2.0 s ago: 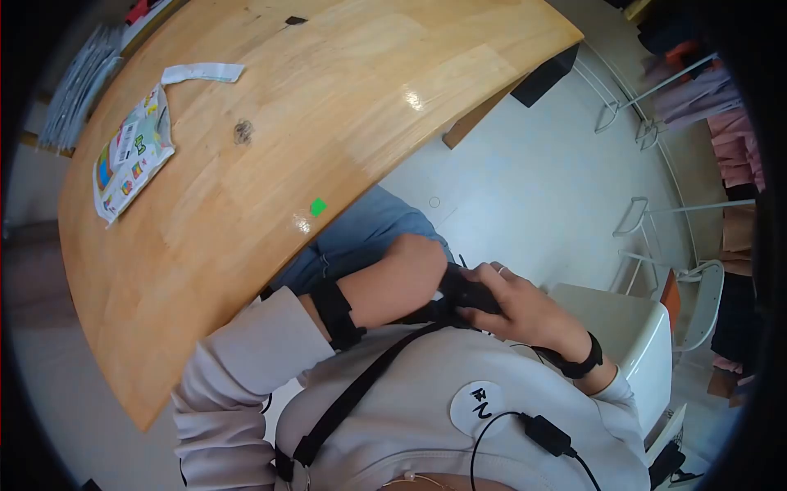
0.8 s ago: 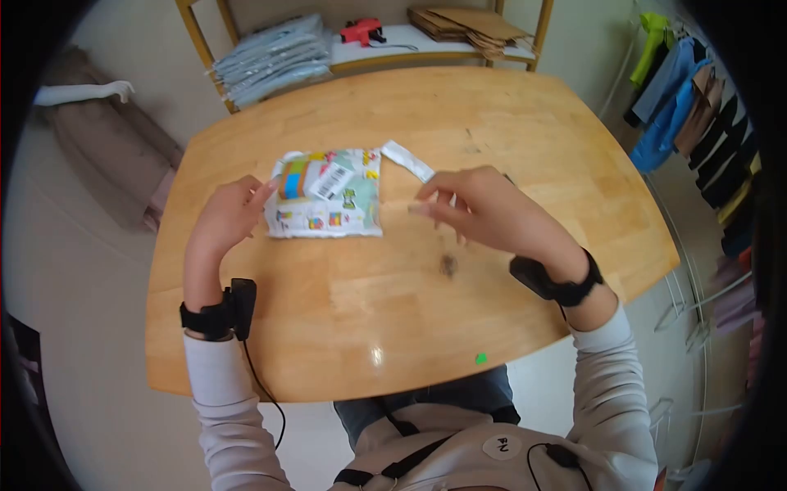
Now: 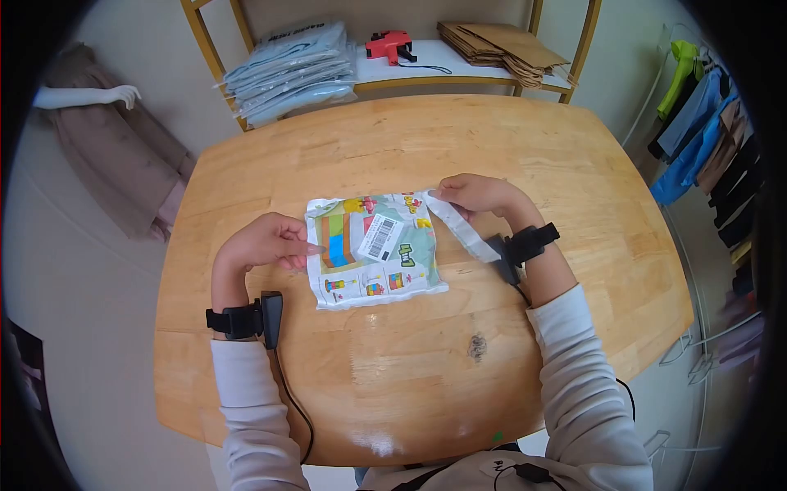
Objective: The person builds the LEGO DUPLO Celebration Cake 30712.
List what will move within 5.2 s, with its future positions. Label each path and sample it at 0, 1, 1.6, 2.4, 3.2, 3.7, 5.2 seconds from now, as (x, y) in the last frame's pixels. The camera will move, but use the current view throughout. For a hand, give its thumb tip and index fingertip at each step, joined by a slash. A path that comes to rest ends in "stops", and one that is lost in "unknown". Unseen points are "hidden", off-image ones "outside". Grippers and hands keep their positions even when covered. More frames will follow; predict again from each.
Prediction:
printed DUPLO plastic bag: (374, 248) (378, 251) (361, 224) stops
left hand: (318, 247)/(305, 253) (326, 238)/(308, 254) (335, 189)/(283, 228) (383, 230)/(373, 266) (391, 259)/(377, 259) (402, 257)/(400, 238) (377, 259)/(376, 265)
right hand: (433, 189)/(445, 206) (435, 196)/(451, 213) (424, 154)/(458, 174) (397, 241)/(420, 263) (411, 261)/(421, 273) (414, 244)/(413, 229) (399, 241)/(404, 239)

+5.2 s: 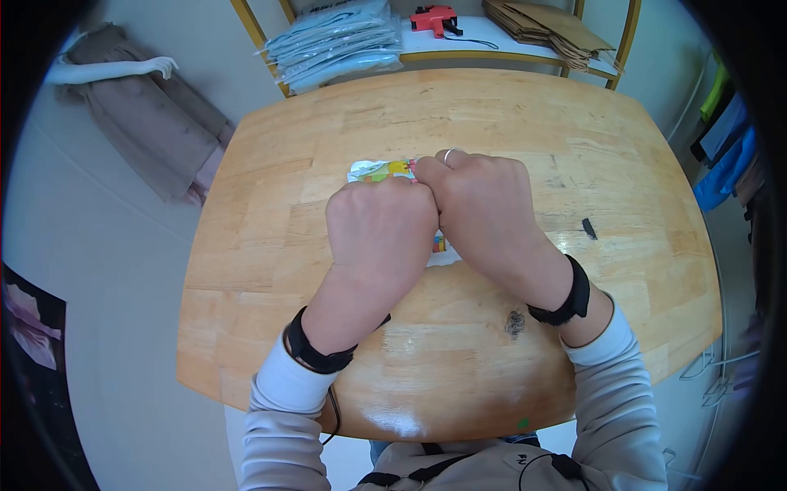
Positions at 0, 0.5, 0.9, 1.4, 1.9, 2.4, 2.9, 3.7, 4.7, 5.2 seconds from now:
printed DUPLO plastic bag: (396, 172) (396, 172) (396, 172) (396, 172) (396, 172) (396, 172) (424, 206) (389, 114) (271, 207) (271, 207)
folded paper instruction sheet: hidden hidden hidden hidden hidden hidden hidden (485, 270) (448, 274) (415, 214)
left hand: (407, 208)/(406, 214) (415, 210)/(401, 220) (416, 209)/(404, 218) (414, 210)/(409, 216) (417, 210)/(404, 190) (379, 184)/(382, 178) (363, 192)/(343, 200) (304, 93)/(297, 84) (342, 147)/(327, 86) (399, 121)/(403, 122)
right hand: (431, 191)/(436, 188) (436, 190)/(442, 192) (439, 190)/(443, 190) (440, 194)/(442, 188) (401, 224)/(383, 174) (474, 169)/(460, 151) (491, 198)/(503, 193) (511, 142)/(516, 141) (451, 260)/(461, 241) (491, 99)/(481, 83)

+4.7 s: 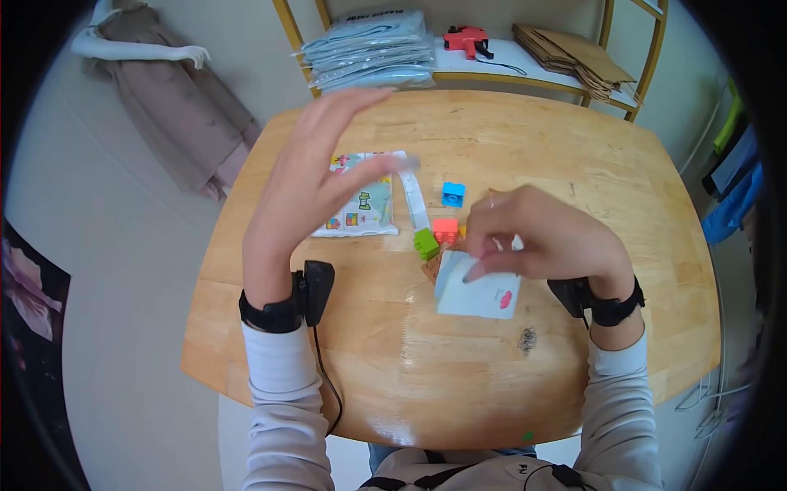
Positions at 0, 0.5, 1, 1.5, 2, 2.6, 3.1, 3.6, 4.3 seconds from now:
folded paper instruction sheet: (477, 285) (462, 223) (436, 167) (490, 160) (493, 167) (520, 165) (479, 195) (547, 125) (533, 167)
left hand: (395, 154)/(385, 94) (457, 137)/(456, 138) (388, 103)/(408, 110) (416, 96)/(450, 114) (347, 93)/(461, 104) (429, 148)/(510, 177) (344, 137)/(440, 121) (399, 126)/(447, 119) (442, 145)/(474, 131)
right hand: (483, 270)/(494, 253) (538, 127)/(530, 111) (465, 203)/(468, 186) (509, 160)/(524, 144) (554, 154)/(522, 129) (606, 183)/(595, 143) (623, 233)/(606, 210) (665, 120)/(657, 116) (595, 132)/(578, 126)

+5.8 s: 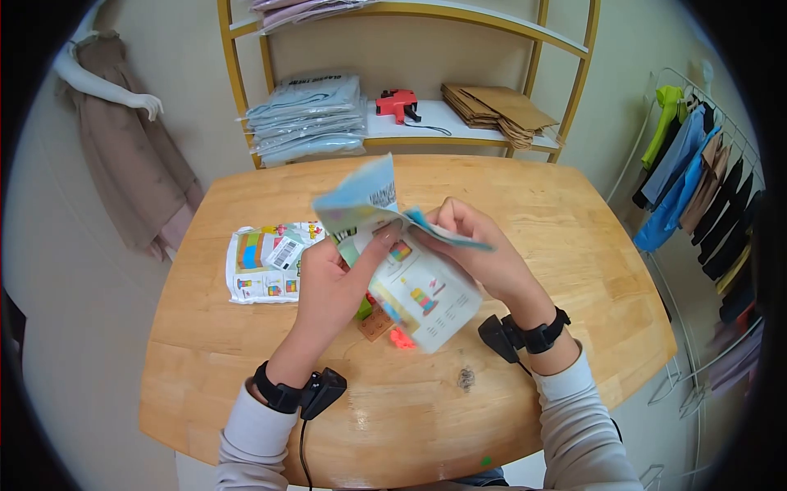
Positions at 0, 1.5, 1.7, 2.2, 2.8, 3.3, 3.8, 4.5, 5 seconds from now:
folded paper instruction sheet: (403, 255) (416, 210) (426, 211) (412, 211) (412, 209) (437, 197) (421, 189) (391, 209) (387, 232)
left hand: (390, 236)/(391, 226) (336, 198)/(347, 182) (358, 213)/(360, 195) (380, 229)/(375, 207) (352, 219)/(356, 199) (339, 216)/(344, 193) (333, 217)/(339, 187) (343, 211)/(352, 189) (334, 221)/(350, 192)
right hand: (426, 230)/(440, 230) (495, 170)/(500, 199) (499, 170)/(507, 199) (476, 193)/(470, 171) (506, 173)/(487, 137) (553, 161)/(554, 114) (571, 164)/(571, 111) (493, 191)/(457, 168) (448, 190)/(392, 216)

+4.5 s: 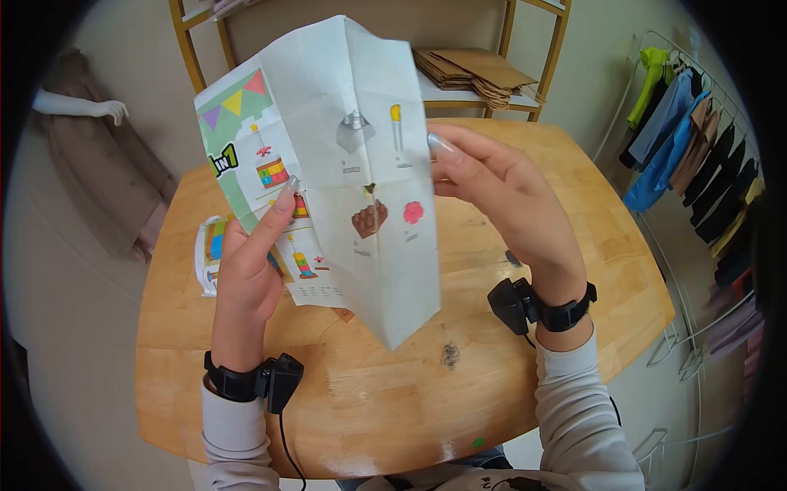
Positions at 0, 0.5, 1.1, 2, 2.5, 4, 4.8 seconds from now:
folded paper instruction sheet: (332, 184) (338, 209) (323, 240) (393, 175) (398, 172) (266, 225) (298, 208)
left hand: (283, 194)/(295, 167) (275, 206)/(294, 171) (213, 235)/(255, 181) (246, 200)/(266, 171) (225, 202)/(254, 171) (161, 256)/(191, 222) (192, 244)/(234, 211)
right hand: (445, 150)/(405, 128) (402, 155)/(346, 191) (432, 136)/(361, 157) (563, 88)/(549, 101) (584, 83)/(568, 99) (408, 190)/(370, 182) (379, 211)/(371, 184)

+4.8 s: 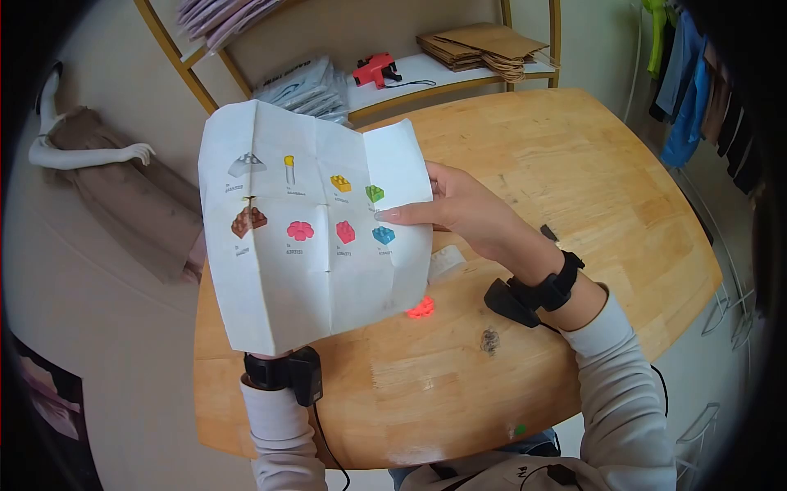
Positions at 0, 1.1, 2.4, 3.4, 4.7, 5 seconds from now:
folded paper instruction sheet: (314, 221) (318, 217) (371, 194) (435, 251) (511, 246) (506, 248)
left hand: (227, 266)/(258, 232) (240, 216)/(275, 177) (302, 206)/(316, 191) (370, 232)/(398, 210) (448, 384)/(463, 336) (444, 405)/(465, 338)
right hand: (386, 212)/(380, 185) (380, 184)/(363, 207) (434, 136)/(443, 129) (482, 206)/(495, 219) (509, 265)/(503, 200) (517, 328)/(511, 237)

